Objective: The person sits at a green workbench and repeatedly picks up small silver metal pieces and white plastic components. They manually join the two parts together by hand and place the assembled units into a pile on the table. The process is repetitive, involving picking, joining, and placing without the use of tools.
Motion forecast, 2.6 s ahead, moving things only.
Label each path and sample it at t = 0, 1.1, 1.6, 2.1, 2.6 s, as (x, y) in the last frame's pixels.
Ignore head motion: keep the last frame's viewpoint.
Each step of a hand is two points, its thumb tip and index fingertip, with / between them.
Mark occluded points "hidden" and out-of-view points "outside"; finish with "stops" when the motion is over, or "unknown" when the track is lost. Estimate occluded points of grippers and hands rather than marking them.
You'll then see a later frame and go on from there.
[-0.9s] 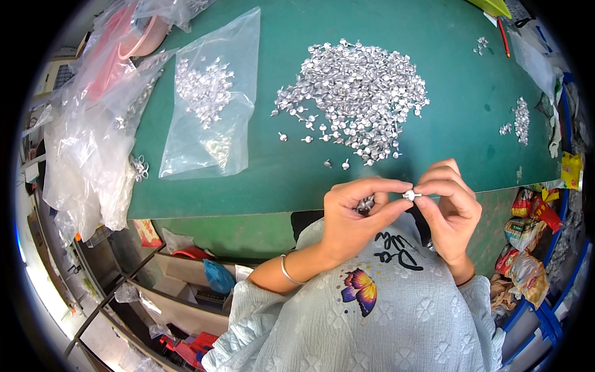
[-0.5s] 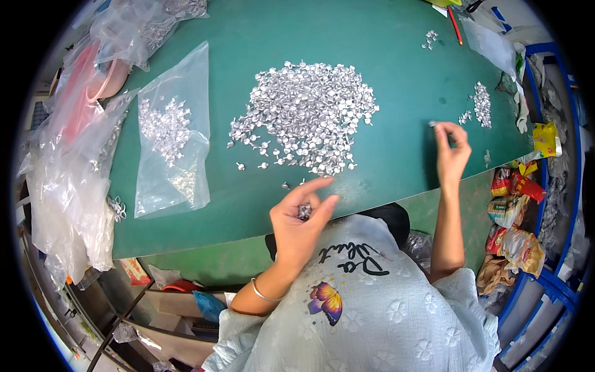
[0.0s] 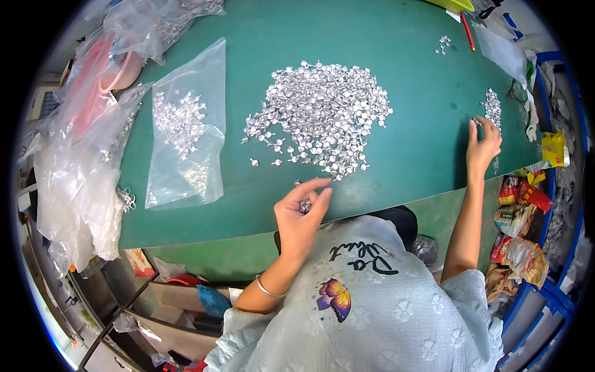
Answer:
small silver metal piece: hidden (366, 184) (373, 194) (374, 196) (376, 199)
handful of silver metal pieces: (305, 206) (331, 200) (333, 208) (333, 210) (331, 216)
left hand: (330, 193)/(329, 181) (360, 192)/(362, 179) (367, 202)/(367, 188) stops
right hand: (470, 123)/(474, 119) (369, 189)/(372, 182) (377, 198)/(375, 188) (381, 199)/(379, 188) (377, 206)/(377, 192)

